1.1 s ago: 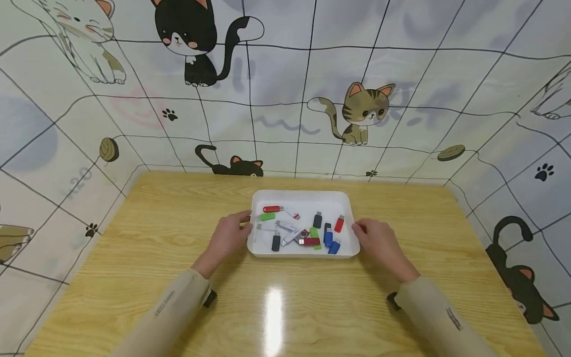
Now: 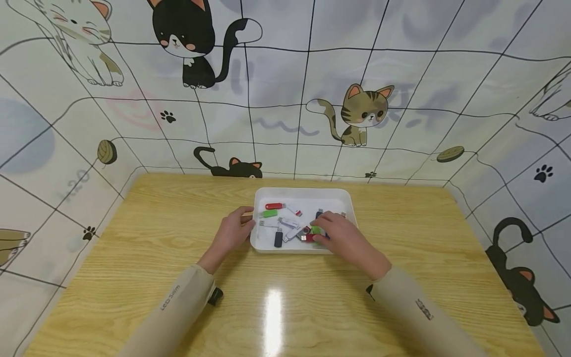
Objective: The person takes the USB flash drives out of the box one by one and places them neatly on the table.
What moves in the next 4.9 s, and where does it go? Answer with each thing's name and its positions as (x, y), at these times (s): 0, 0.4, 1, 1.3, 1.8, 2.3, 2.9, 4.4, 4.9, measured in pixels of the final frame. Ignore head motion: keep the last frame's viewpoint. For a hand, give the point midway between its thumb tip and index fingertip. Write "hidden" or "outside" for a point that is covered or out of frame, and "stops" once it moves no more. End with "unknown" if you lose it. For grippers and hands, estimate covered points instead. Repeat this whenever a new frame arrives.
dark red USB flash drive: (309, 238) (307, 238) (307, 237) (321, 233) (368, 242) (392, 247) (394, 238) stops
right hand: (317, 234) (308, 242) (310, 241) (322, 237) (369, 247) (391, 253) (397, 241) (336, 225) (330, 232)

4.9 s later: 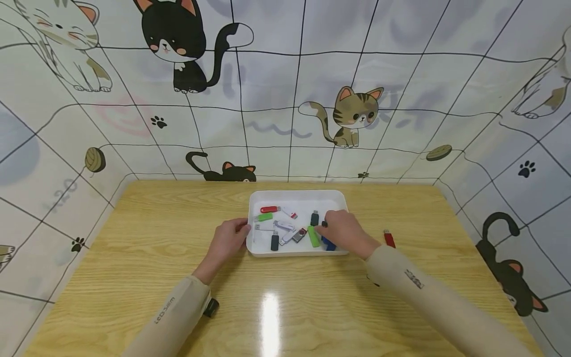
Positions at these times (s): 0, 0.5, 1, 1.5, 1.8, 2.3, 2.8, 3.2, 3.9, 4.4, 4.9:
blue USB flash drive: (325, 238) (325, 238) (331, 235) (362, 225) (386, 233) (403, 237) stops
right hand: (325, 233) (327, 234) (329, 228) (360, 218) (383, 224) (401, 228) (402, 233) (402, 236) (380, 210) (317, 216) (287, 221)

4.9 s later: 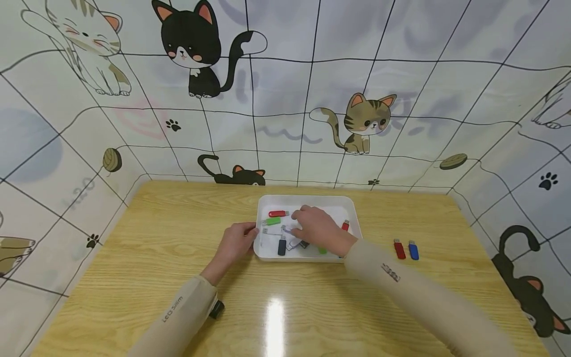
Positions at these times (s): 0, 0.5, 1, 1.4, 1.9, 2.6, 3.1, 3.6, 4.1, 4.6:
white USB flash drive: (290, 230) (288, 229) (288, 230) (293, 228) (303, 227) (339, 227) (380, 231) (417, 236) (430, 243) (428, 249)
right hand: (295, 227) (291, 230) (289, 232) (294, 229) (305, 229) (341, 231) (381, 234) (417, 237) (435, 244) (433, 250)

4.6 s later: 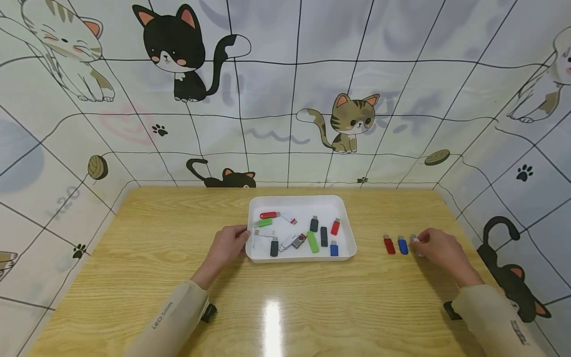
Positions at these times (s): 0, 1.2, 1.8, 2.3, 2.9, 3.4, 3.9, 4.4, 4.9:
blue USB flash drive: (334, 249) (334, 249) (334, 249) (334, 249) (333, 252) (334, 253) (336, 252) (339, 246) (362, 238)
right hand: (421, 244) (391, 226) (349, 230) (336, 238) (335, 251) (336, 247) (336, 246) (336, 238) (359, 231)

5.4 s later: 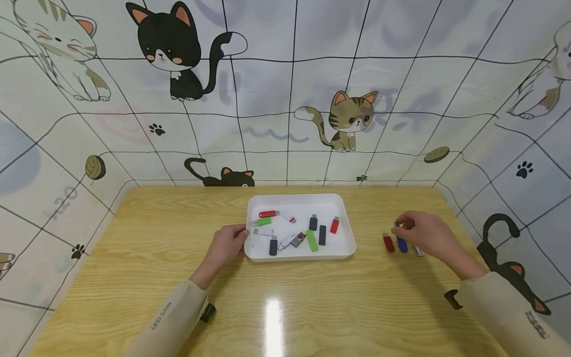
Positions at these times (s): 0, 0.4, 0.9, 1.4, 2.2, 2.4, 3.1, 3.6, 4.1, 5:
blue USB flash drive: (401, 232) (422, 237) (433, 243) stops
right hand: (398, 229) (421, 230) (433, 236) (432, 241) (431, 231) (403, 220) (330, 229) (311, 236) (313, 241) (316, 233)

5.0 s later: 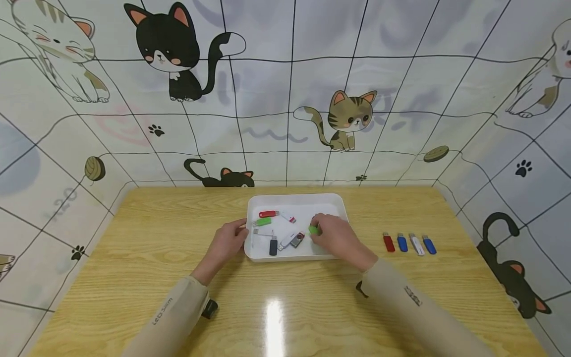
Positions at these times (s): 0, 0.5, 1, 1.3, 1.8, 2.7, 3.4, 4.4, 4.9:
green USB flash drive: (315, 232) (330, 228) (361, 225) (373, 226) (399, 227) (437, 233) (439, 239) (438, 241) hidden
right hand: (316, 233) (332, 229) (362, 226) (374, 227) (403, 229) (443, 233) (448, 238) (449, 232) (413, 216)

